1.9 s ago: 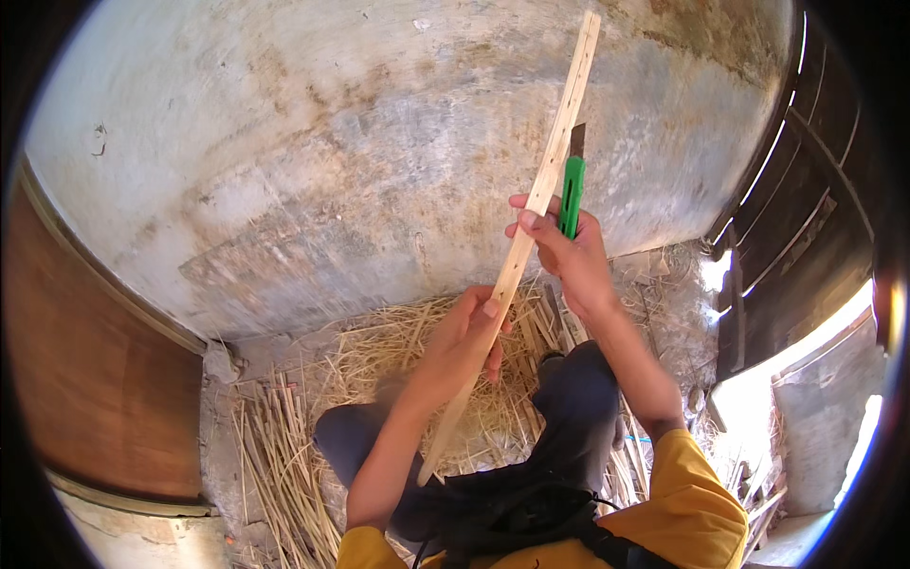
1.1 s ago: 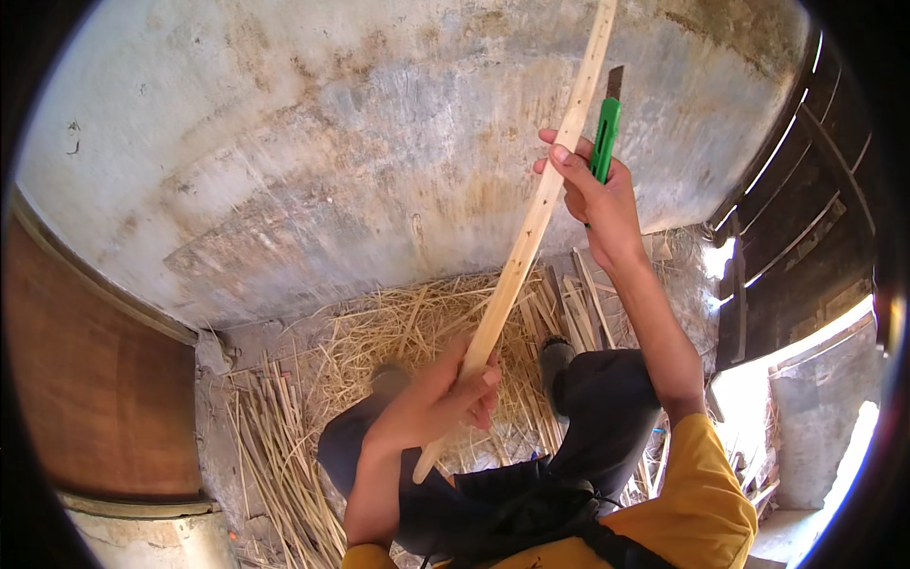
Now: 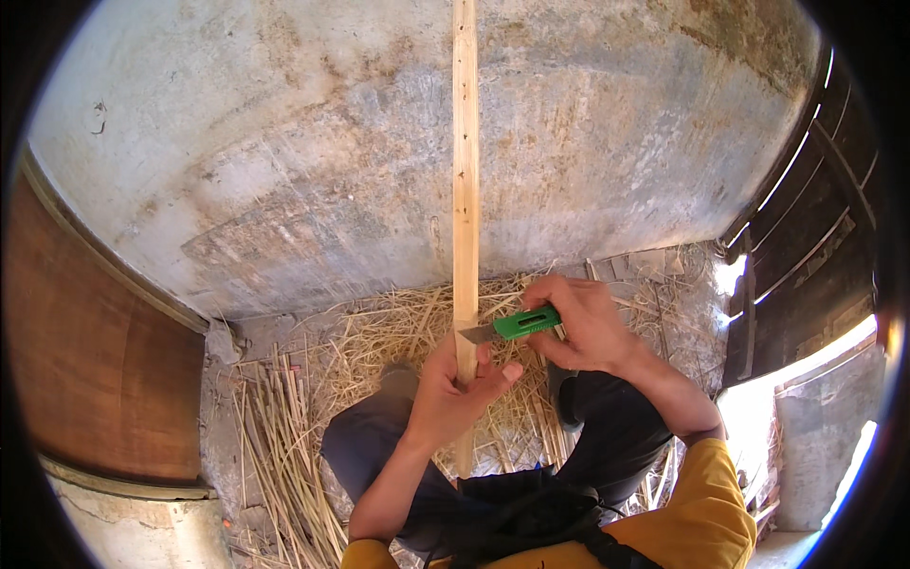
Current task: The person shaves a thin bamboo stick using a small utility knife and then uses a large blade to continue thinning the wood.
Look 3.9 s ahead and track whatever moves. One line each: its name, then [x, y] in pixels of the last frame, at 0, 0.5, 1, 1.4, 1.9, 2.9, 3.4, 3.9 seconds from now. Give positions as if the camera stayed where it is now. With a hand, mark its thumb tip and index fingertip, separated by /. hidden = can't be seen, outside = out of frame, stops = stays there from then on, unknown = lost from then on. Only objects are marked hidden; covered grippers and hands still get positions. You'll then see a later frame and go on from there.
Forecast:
long pale bamboo strip: [466, 228] [468, 227] [481, 221] [481, 224] [563, 267] [518, 236] [505, 226] [503, 228]
green utility knife: [519, 324] [508, 322] [514, 313] [516, 299] [633, 160] [567, 214] [557, 262] [527, 302]
left hand: [519, 366]/[487, 361] [514, 353]/[492, 357] [520, 357]/[494, 365] [515, 364]/[484, 376] [548, 409]/[513, 414] [521, 346]/[520, 347] [502, 345]/[507, 348] [503, 357]/[500, 350]
right hand: [524, 327]/[529, 299] [521, 336]/[501, 302] [522, 329]/[508, 294] [521, 314]/[510, 280] [624, 169]/[622, 162] [527, 258]/[524, 241] [554, 271]/[548, 253] [530, 324]/[522, 284]

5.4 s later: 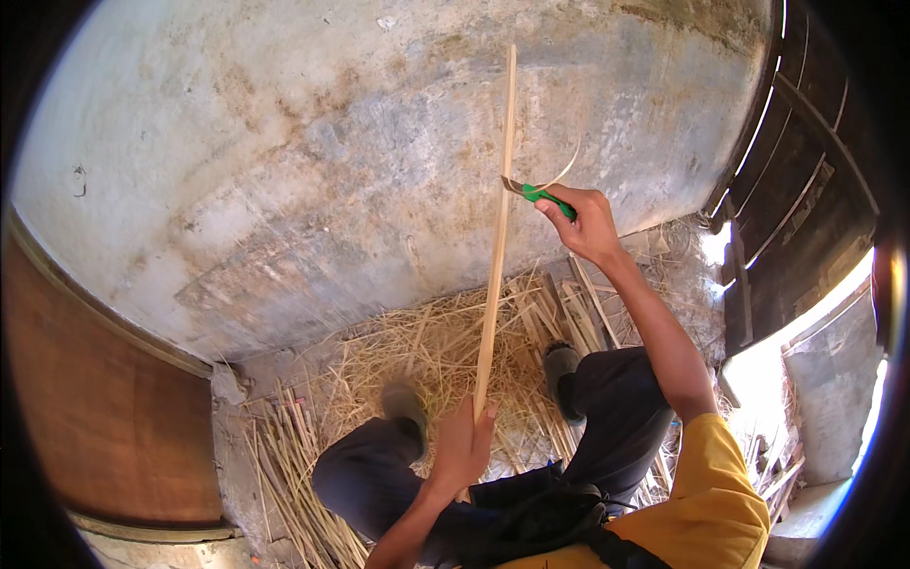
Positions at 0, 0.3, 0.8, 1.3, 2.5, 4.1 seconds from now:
long pale bamboo strip: [495, 282] [482, 298] [491, 274] [518, 243] [462, 238] [493, 271]
green utility knife: [536, 196] [526, 202] [535, 209] [567, 193] [487, 319] [532, 202]
left hand: [493, 412]/[484, 413] [468, 445]/[465, 422] [483, 427]/[465, 428] [495, 360]/[490, 354] [464, 342]/[472, 343] [479, 380]/[470, 387]
right hand: [537, 204]/[539, 193] [528, 208]/[531, 200] [509, 231]/[504, 231] [530, 216]/[529, 208] [490, 336]/[487, 305] [529, 215]/[534, 202]

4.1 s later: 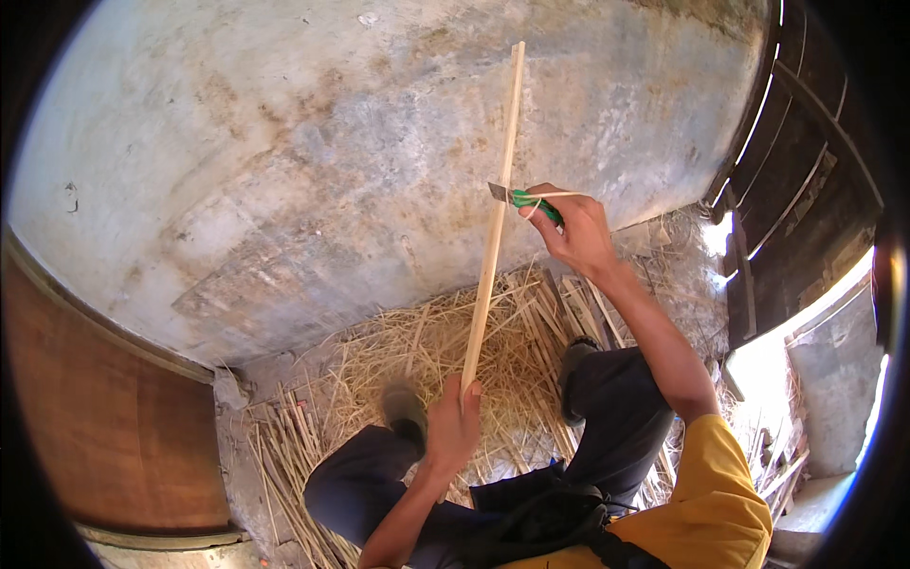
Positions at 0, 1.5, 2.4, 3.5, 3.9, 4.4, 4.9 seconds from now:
long pale bamboo strip: [488, 273] [470, 270] [451, 272] [566, 237] [491, 227] [474, 229] [465, 229]
green utility knife: [526, 201] [538, 241] [539, 236] [643, 181] [560, 223] [491, 328] [498, 313]
left hand: [475, 386]/[467, 392] [476, 352]/[475, 363] [454, 342]/[464, 357] [495, 380]/[485, 376] [478, 358]/[476, 363] [470, 365]/[473, 368] [470, 367]/[475, 373]
right hand: [523, 215]/[528, 200] [503, 263]/[497, 253] [508, 276]/[503, 259] [625, 158]/[604, 153] [568, 225]/[549, 238] [497, 346]/[486, 311] [499, 330]/[494, 299]

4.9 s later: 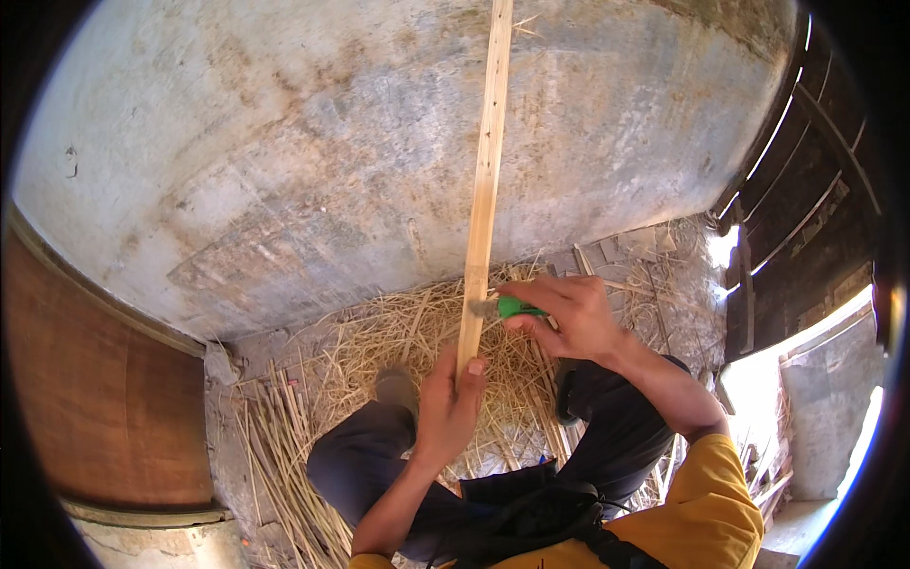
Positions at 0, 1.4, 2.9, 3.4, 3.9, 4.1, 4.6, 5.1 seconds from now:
long pale bamboo strip: [482, 216] [463, 215] [473, 209] [473, 211] [477, 213] [578, 230] [460, 212] [482, 213]
green utility knife: [510, 306] [502, 326] [497, 335] [498, 325] [507, 296] [603, 185] [529, 287] [508, 304]
left hand: [477, 360]/[480, 366] [480, 365]/[484, 372] [480, 367]/[477, 394] [480, 367]/[478, 396] [480, 369]/[482, 392] [510, 394]/[506, 400] [465, 359]/[473, 388] [469, 363]/[477, 379]
right hand: [511, 323]/[508, 291] [506, 342]/[497, 308] [499, 353]/[497, 319] [502, 341]/[500, 307] [516, 296]/[517, 268] [582, 197]/[584, 187] [521, 298]/[524, 273] [505, 323]/[510, 290]

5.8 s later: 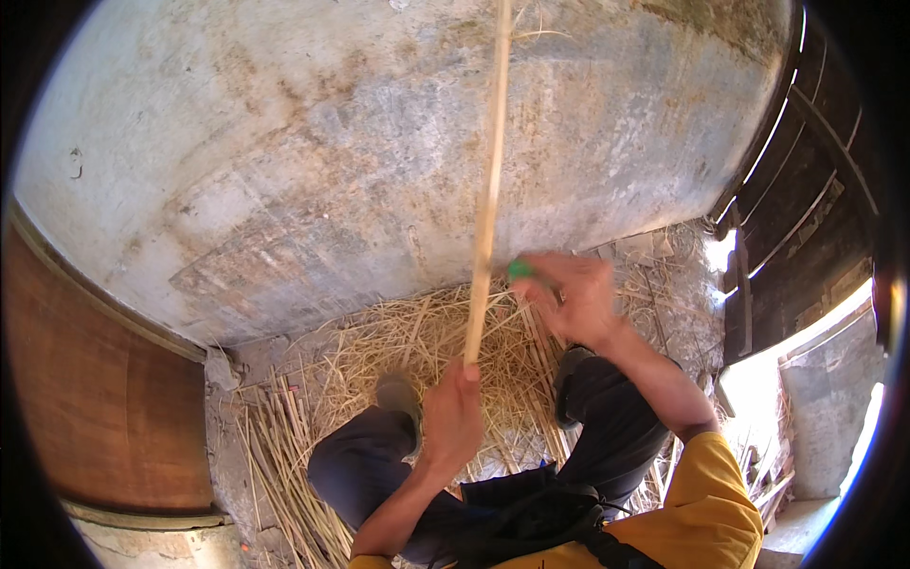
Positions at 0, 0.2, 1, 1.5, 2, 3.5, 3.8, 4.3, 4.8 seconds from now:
long pale bamboo strip: [488, 225] [552, 231] [510, 228] [461, 230] [454, 231] [480, 227] stops
green utility knife: [519, 270] [594, 199] [529, 278] [494, 344] [485, 353] [533, 272] [501, 326] [499, 329] [508, 301]
left hand: [472, 367]/[474, 383] [504, 386]/[501, 396] [491, 354]/[478, 349] [516, 377]/[486, 348] [499, 368]/[480, 349] [476, 361]/[475, 370] [478, 362]/[474, 369] [479, 365]/[470, 372] [482, 369]/[472, 378]
right hand: [518, 276]/[524, 256] [577, 201]/[579, 197] [491, 303]/[496, 289] [498, 359]/[495, 328] [493, 363]/[488, 338] [528, 281]/[532, 269] [501, 344]/[503, 315] [498, 344]/[502, 319] [507, 316]/[513, 293]

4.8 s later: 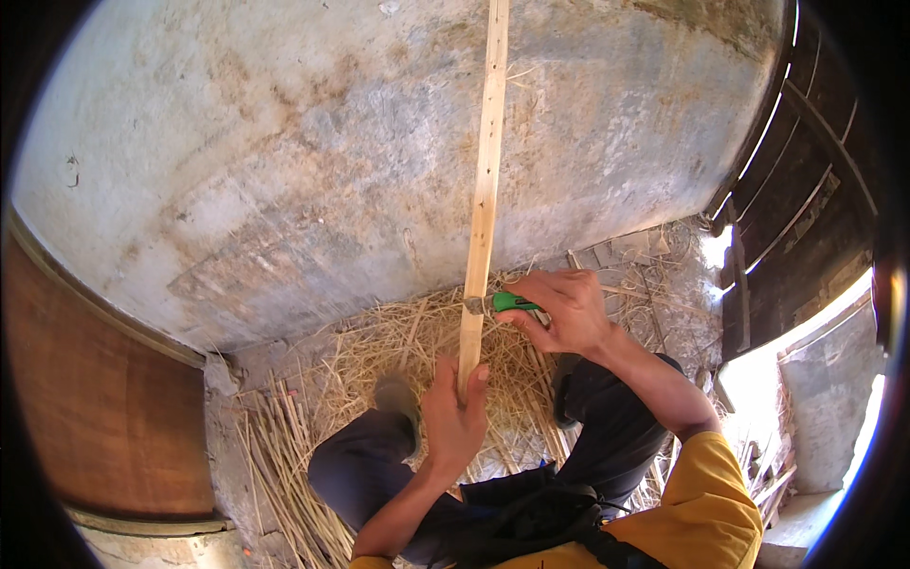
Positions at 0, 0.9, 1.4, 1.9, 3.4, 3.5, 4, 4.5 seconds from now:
long pale bamboo strip: [482, 230] [504, 252] [475, 294] [453, 289] [476, 284] [476, 283] [470, 291] [484, 327]
green utility knife: [505, 302] [544, 222] [563, 218] [530, 356] [507, 349] [506, 349] [497, 341] [531, 243]
left hand: [479, 370]/[469, 379] [491, 403]/[480, 405] [474, 448]/[470, 452] [472, 443]/[470, 442] [487, 457]/[484, 459] [487, 458]/[484, 461] [479, 461]/[476, 455] [477, 485]/[475, 474]
right hand: [503, 317]/[510, 294] [529, 242]/[538, 228] [559, 220]/[564, 220] [525, 367]/[526, 337] [505, 369]/[510, 341] [506, 367]/[511, 339] [499, 358]/[505, 332] [525, 258]/[533, 249]

